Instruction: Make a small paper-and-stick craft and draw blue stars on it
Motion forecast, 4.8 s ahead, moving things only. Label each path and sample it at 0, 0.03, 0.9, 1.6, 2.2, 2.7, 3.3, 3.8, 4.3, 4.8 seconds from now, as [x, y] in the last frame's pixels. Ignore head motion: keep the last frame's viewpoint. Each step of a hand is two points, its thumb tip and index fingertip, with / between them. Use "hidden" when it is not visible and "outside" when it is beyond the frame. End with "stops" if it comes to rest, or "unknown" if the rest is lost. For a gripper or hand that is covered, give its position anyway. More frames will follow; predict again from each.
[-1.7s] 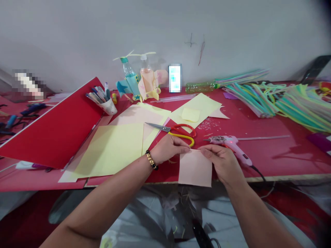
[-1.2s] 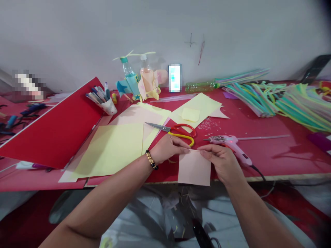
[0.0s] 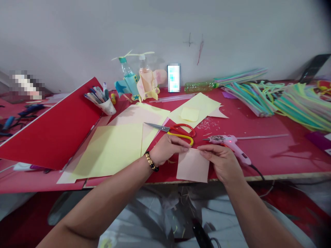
left hand: [191, 150]/[191, 146] [191, 150]/[191, 146] [191, 151]/[193, 149] [190, 151]/[190, 152] [191, 155]/[190, 153] [190, 157]/[190, 154] [190, 156]/[189, 157] [190, 158]/[189, 156] [190, 157]/[189, 157] [192, 158]/[191, 157]
right hand: [200, 151]/[198, 148] [200, 151]/[199, 148] [200, 152]/[198, 149] [198, 152]/[195, 149] [197, 153]/[195, 152] [196, 154]/[194, 154] [196, 156]/[194, 154] [196, 156]/[194, 155] stops

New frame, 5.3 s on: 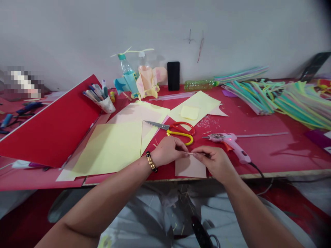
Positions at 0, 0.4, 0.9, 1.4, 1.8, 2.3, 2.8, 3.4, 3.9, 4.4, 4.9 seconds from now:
left hand: [190, 155]/[189, 154] [191, 155]/[189, 155] [191, 155]/[190, 156] [191, 157]/[190, 156] [190, 157]/[189, 156] [191, 158]/[189, 158] [190, 159]/[189, 159] [191, 159]/[189, 158] [192, 160]/[188, 160] stops

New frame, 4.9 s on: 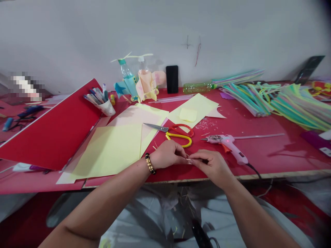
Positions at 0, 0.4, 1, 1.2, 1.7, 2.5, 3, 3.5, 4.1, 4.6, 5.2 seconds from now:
small pale pink paper piece: [188, 161] [188, 160] [190, 155] [189, 152] [189, 154] [188, 156] [188, 158] [187, 157] [187, 156] [186, 147] [187, 147]
left hand: [191, 163]/[187, 161] [189, 163]/[188, 162] [193, 162]/[189, 161] [195, 157]/[188, 155] [196, 159]/[189, 157] [196, 153]/[189, 158] [195, 153]/[189, 157] [194, 151]/[188, 156] [194, 149]/[188, 156] [190, 141]/[189, 146] [189, 141]/[188, 144]
right hand: [191, 160]/[188, 161] [191, 160]/[188, 162] [194, 156]/[195, 144] [187, 165]/[199, 136] [186, 166]/[196, 138] [184, 169]/[194, 141] [184, 169]/[193, 142] [182, 171]/[193, 141] [184, 171]/[195, 140] [184, 163]/[188, 156] [186, 160]/[188, 168]

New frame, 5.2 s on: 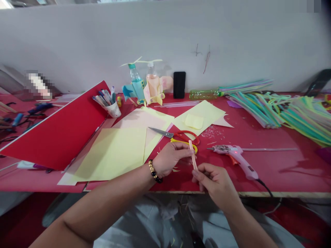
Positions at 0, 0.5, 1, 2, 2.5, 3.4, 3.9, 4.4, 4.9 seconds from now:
small pale pink paper piece: [193, 156] [192, 155] [191, 154] [189, 154] [190, 155] [190, 155] [189, 153] [188, 151] [187, 148]
pink hot glue gun: [236, 154] [236, 153] [233, 152] [224, 158] [222, 159] [222, 158] [222, 159] [221, 160] [220, 161]
left hand: [197, 151]/[195, 153] [194, 150]/[193, 151] [194, 148]/[192, 150] [191, 149]/[191, 151] [192, 149]/[192, 152] [192, 150]/[192, 152] [192, 148]/[192, 150] [190, 146]/[190, 149] [189, 143]/[188, 146]
right hand: [192, 170]/[194, 179] [235, 160]/[242, 157] [234, 160]/[233, 158] [216, 171]/[212, 164] [213, 171]/[212, 166] [215, 171]/[215, 168] [215, 174]/[220, 181] [215, 175]/[218, 179] [215, 176]/[215, 172]

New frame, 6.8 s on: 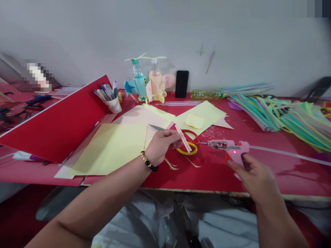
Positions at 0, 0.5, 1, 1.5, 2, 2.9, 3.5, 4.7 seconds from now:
small pale pink paper piece: [183, 138] [185, 140] [189, 142] [191, 144] [192, 145] [192, 146] [193, 147] [189, 149]
left hand: [184, 134]/[182, 136] [184, 135]/[183, 137] [189, 138]/[188, 140] [192, 140]/[191, 142] [192, 140]/[190, 143] [193, 141]/[189, 144] [190, 138]/[190, 140] [193, 142]/[187, 146]
right hand: [228, 160]/[236, 165] [230, 159]/[231, 156] [196, 163]/[202, 151] [193, 156]/[194, 155] [196, 156]/[197, 155] [199, 156]/[198, 157] [200, 157]/[199, 160] [192, 159]/[190, 167]

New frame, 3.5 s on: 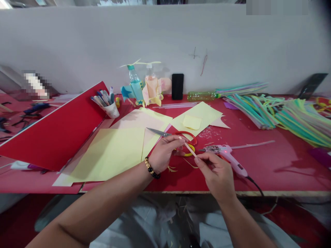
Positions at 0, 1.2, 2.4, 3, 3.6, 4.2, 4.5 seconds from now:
small pale pink paper piece: [189, 148] [186, 150] [191, 163] [191, 162] [191, 162] [192, 171] [191, 170]
left hand: [186, 140]/[186, 141] [189, 143]/[184, 147] [198, 162]/[193, 163] [197, 160]/[195, 163] [196, 165]/[201, 163] [196, 178]/[197, 179] [197, 174]/[199, 177]
right hand: [197, 158]/[196, 161] [189, 161]/[188, 169] [192, 178]/[197, 142] [190, 175]/[199, 141] [186, 173]/[204, 142] [198, 159]/[198, 163] [200, 162]/[200, 163]

